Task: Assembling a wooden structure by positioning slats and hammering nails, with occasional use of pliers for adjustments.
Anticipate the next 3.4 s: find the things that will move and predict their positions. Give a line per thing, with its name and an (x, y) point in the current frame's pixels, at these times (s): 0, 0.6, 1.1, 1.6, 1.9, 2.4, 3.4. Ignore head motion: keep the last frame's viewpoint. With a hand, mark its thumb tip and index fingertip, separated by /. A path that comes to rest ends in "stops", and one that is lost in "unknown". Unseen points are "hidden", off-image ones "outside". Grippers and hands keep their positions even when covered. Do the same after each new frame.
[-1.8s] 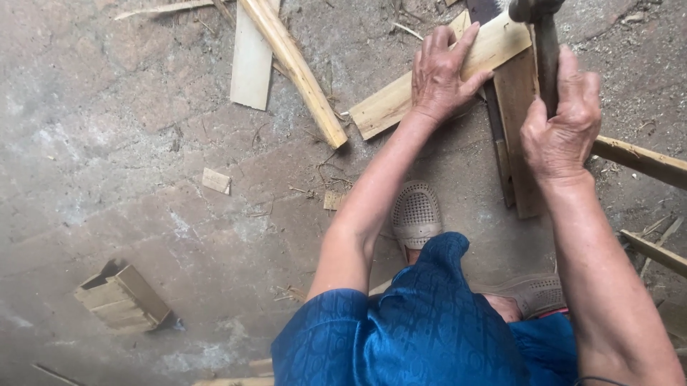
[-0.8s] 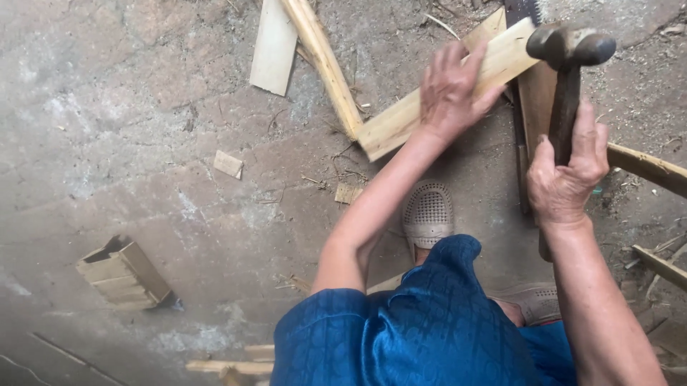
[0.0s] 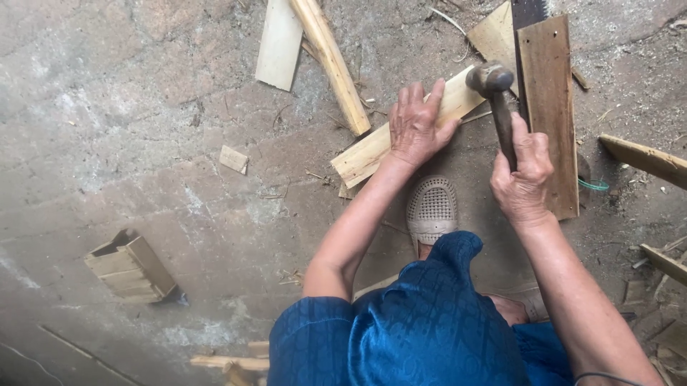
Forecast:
ball-peen hammer: (502, 120) (508, 123) (517, 121) (515, 121) (509, 122) (532, 123) (509, 177)
left hand: (456, 125)/(442, 84) (455, 113)/(441, 75) (456, 110)/(442, 77) (449, 109)/(438, 79) (449, 110)/(434, 79) (450, 108)/(428, 76) (481, 173)/(473, 129)
right hand: (500, 147)/(511, 113) (504, 155)/(519, 114) (515, 153)/(531, 112) (512, 147)/(526, 108) (506, 154)/(519, 113) (524, 151)/(539, 113) (503, 203)/(503, 172)

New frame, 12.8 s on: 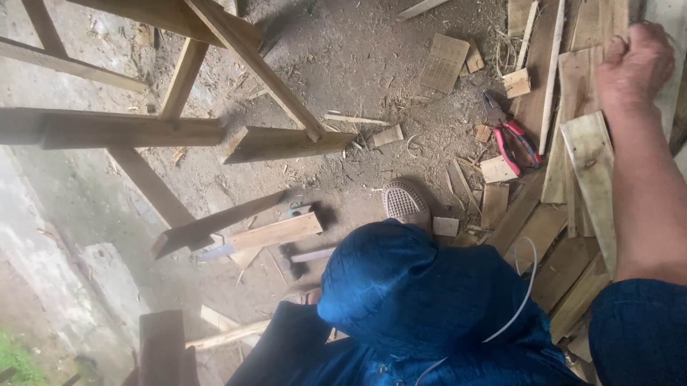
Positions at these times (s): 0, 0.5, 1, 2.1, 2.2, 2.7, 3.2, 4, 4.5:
wide brown board with split end: (588, 86) (575, 82) (521, 92) (480, 90) (476, 98) (438, 202) (437, 191) (288, 222) (368, 193)
right hand: (623, 43)/(624, 44) (585, 49)/(590, 45) (526, 102)/(533, 101) (466, 176)/(468, 173) (458, 199)/(469, 176) (448, 187)/(462, 170) (420, 178)/(428, 165) (528, 169)/(532, 160) (583, 218)/(588, 203)

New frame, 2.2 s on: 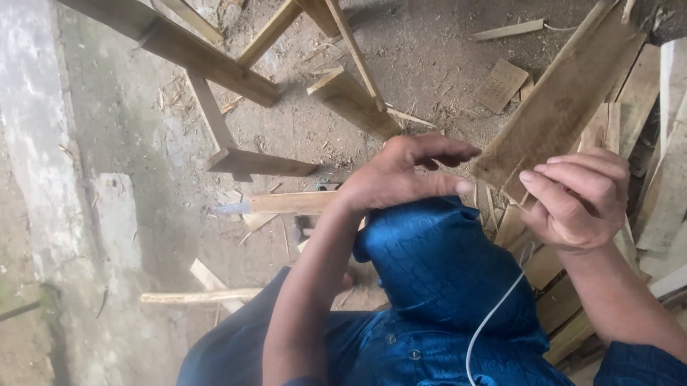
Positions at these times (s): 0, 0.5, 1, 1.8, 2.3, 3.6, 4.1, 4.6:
wide brown board with split end: (558, 105) (504, 181) (510, 168) (360, 166) (418, 178) hidden hidden hidden
left hand: (466, 191)/(476, 147) (475, 179)/(471, 164) (480, 154)/(477, 154) (334, 183)/(331, 183) (376, 176)/(379, 174) unknown
right hand: (514, 192)/(528, 174) (510, 176)/(529, 162) (488, 161)/(500, 151) (554, 211)/(559, 205) (598, 267)/(606, 253) unknown

